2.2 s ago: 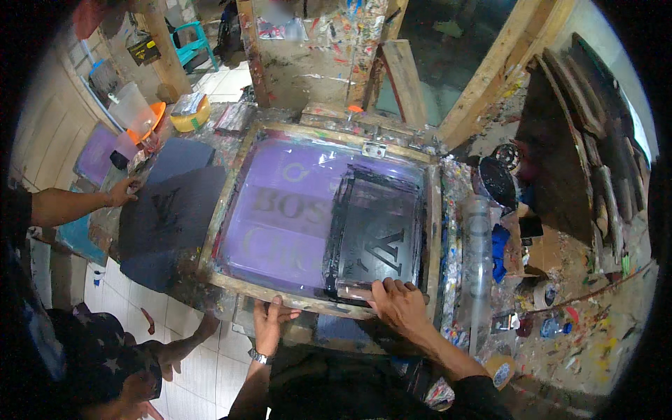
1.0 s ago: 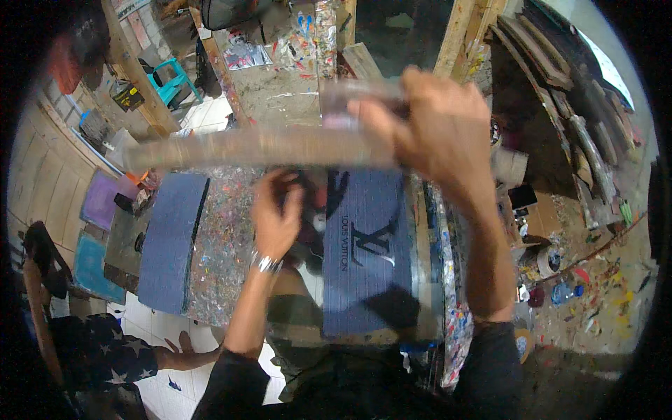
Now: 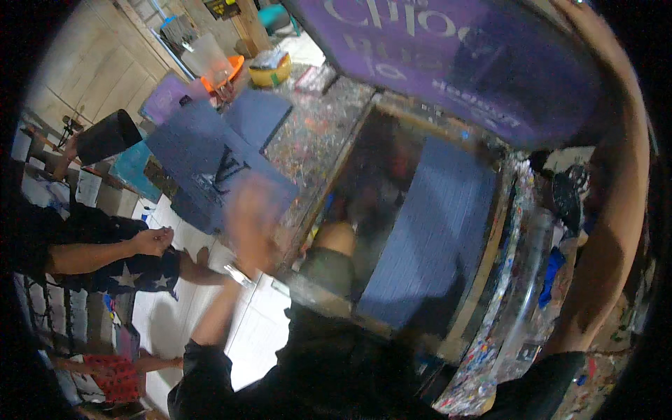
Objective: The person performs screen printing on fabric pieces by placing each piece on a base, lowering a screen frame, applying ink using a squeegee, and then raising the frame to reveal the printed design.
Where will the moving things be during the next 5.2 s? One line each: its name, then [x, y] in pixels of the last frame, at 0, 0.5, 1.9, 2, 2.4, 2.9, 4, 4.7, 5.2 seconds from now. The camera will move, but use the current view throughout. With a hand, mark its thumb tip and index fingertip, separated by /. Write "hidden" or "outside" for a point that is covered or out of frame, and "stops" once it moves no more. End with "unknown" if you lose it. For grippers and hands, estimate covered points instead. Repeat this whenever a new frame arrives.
wooden screen frame with purple mesh: [452, 58] [441, 48] [397, 191] [397, 196] [382, 194] [416, 148] [443, 39] [391, 190] [392, 198]
squeegee: [531, 28] [531, 6] [433, 219] [450, 165] [413, 276] [479, 165] hidden [417, 255] [446, 160]
blue fabric piece: [218, 170] [229, 181] hidden hidden hidden hidden hidden hidden hidden
left hand: [294, 236]/[275, 198] [379, 321]/[394, 288] [341, 267]/[341, 260] [335, 269]/[334, 264] [334, 276]/[334, 274] [359, 204]/[337, 173] [360, 307]/[372, 275] [324, 259]/[321, 253] [326, 268]/[324, 268]
right hand: outside/[580, 29] [540, 7]/[565, 38] [433, 222]/[441, 203] [445, 177]/[456, 168] [417, 287]/[433, 274] [481, 185]/[527, 191] outside/[544, 9] [419, 268]/[440, 258] [447, 174]/[458, 162]

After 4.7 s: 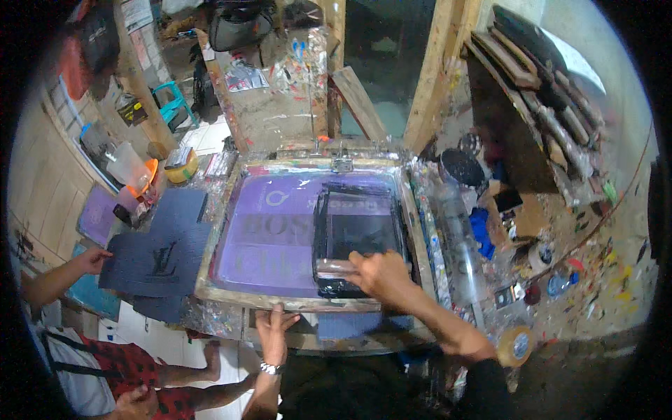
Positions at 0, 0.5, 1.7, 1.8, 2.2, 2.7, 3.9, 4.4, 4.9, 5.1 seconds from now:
wooden screen frame with purple mesh: [310, 231] [316, 239] [316, 231] [314, 237] [313, 233] [308, 128] [298, 116] [316, 113] [302, 233] [315, 242]
squeegee: [346, 269] [348, 191] [345, 200] [345, 218] [351, 293] [346, 82] [348, 43] [332, 50] [341, 245] [349, 278]
left hand: [278, 303]/[275, 302] [284, 313]/[284, 317] [296, 294]/[284, 267] [292, 321]/[277, 293] [284, 315]/[266, 300] [317, 206]/[303, 181] [262, 295]/[258, 278] [334, 342]/[335, 307] [260, 285]/[247, 271] [273, 310]/[277, 313]
right hand: [353, 277]/[367, 263] [352, 201]/[358, 188] [348, 216]/[359, 205] [348, 230]/[359, 219] [352, 301]/[366, 288] [346, 91]/[385, 91] [351, 49]/[370, 45] [338, 49]/[375, 55] [346, 249]/[366, 230] [354, 287]/[364, 271]

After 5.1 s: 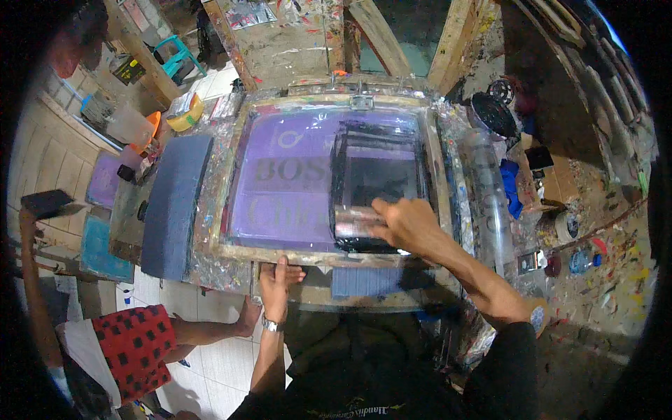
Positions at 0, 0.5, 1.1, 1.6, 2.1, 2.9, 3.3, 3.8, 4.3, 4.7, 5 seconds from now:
wooden screen frame with purple mesh: [329, 181] [328, 178] [322, 163] [332, 48] [339, 28] [329, 177] [331, 181] [329, 169] [334, 35] [339, 21] [318, 27]
squeegee: [364, 223] [364, 135] [365, 216] [353, 13] outside [366, 215] [366, 136] [366, 235] [372, 2] outside outside
blue fabric piece: [378, 281] [378, 281] [378, 281] [376, 200] [208, 205] [65, 237] stops
blue fabric piece: hidden hidden hidden hidden [368, 277] [368, 277] [368, 277] [368, 277] [368, 277] [382, 202] [312, 204]
left hand: [280, 257]/[285, 260] [282, 260]/[283, 264] [259, 250]/[263, 253] [348, 152]/[342, 135] [149, 218]/[132, 222] [282, 258]/[278, 258] [281, 262]/[273, 260] [268, 256]/[269, 255] [352, 142]/[343, 118] [348, 155]/[348, 141] [235, 180]/[233, 178]
right hand: [370, 233]/[382, 216] [370, 144]/[383, 131] [364, 229]/[396, 213] [355, 8]/[408, 18] outside [373, 219]/[383, 201] [372, 147]/[381, 134] [365, 243]/[389, 226] [363, 1]/[416, 8] outside outside

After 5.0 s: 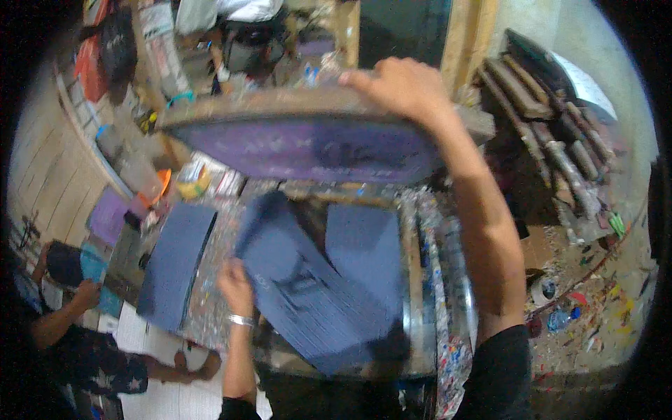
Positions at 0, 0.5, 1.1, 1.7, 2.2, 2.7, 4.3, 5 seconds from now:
wooden screen frame with purple mesh: [320, 136] [346, 143] [319, 131] [322, 260] [319, 259] [317, 261] [310, 207] [321, 131]
squeegee: [352, 78] [357, 71] [364, 63] [354, 291] [355, 229] [357, 205] [373, 182] [391, 66]
blue fabric piece: [304, 286] [193, 266] [193, 266] [193, 266] [193, 266] hidden hidden hidden
blue fabric piece: [370, 257] [370, 257] [370, 257] [370, 257] [370, 257] [370, 257] [370, 257] [256, 247]
left hand: [236, 257]/[234, 254] [336, 329]/[336, 294] [341, 342]/[340, 308] [284, 321]/[282, 321] [290, 332]/[286, 332] [292, 335]/[292, 338] [331, 244]/[311, 218] [206, 260]/[210, 263]
right hand: [351, 76]/[392, 81] [382, 39]/[415, 67] [360, 67]/[399, 76] [361, 298]/[372, 281] [359, 242]/[368, 234] [358, 217]/[367, 202] [375, 191]/[421, 184] [387, 68]/[420, 76]

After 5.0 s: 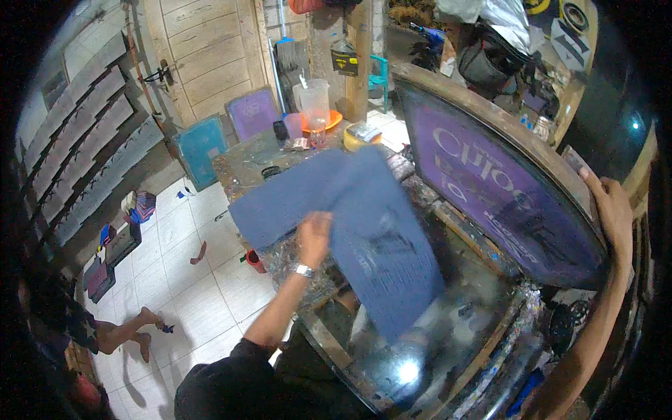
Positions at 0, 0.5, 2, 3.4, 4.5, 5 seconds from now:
wooden screen frame with purple mesh: [499, 184] [490, 178] [509, 189] [499, 199] [501, 217] [505, 208]
squeegee: [580, 168] [576, 170] [561, 155] hidden hidden hidden
blue fabric piece: [383, 244] [239, 172] [247, 175] [247, 175] [247, 175] hidden
stack of blue fabric pieces: [286, 199] [286, 199] [291, 193] [369, 339] [433, 335] [434, 330]
left hand: [322, 220]/[322, 224] [231, 194]/[231, 194] [298, 218]/[307, 213] [301, 340]/[300, 334] [369, 343]/[382, 317] [377, 340]/[387, 314]
right hand: [579, 170]/[592, 189] [583, 173]/[592, 180] [568, 162]/[581, 185] [578, 145]/[584, 153] [572, 165]/[579, 167] [560, 154]/[567, 156]

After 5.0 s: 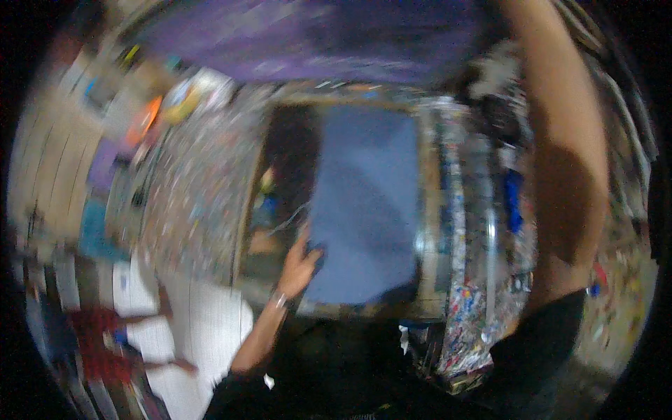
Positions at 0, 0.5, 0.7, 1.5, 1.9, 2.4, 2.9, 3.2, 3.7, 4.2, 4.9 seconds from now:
wooden screen frame with purple mesh: [320, 31] [330, 30] [332, 30] [309, 166] [317, 174] [318, 178] [298, 141] [309, 32] [278, 40] [261, 135] [324, 174]
squeegee: hidden hidden hidden [360, 228] [364, 220] [363, 184] [360, 157] outside outside [390, 106] [371, 140]
stack of blue fabric pieces: [364, 205] [357, 213] [361, 207] [357, 293] stops
blue fabric piece: hidden hidden hidden hidden hidden hidden hidden [371, 207] [219, 211] [155, 221] [155, 221]
left hand: [322, 252]/[313, 220] [334, 255]/[328, 219] [333, 255]/[328, 221] [260, 239]/[262, 229] [278, 255]/[277, 251] [277, 262]/[276, 254] [235, 206]/[230, 193] [344, 143]/[340, 118] [159, 222]/[145, 216] [253, 218]/[230, 196] [282, 261]/[278, 251]

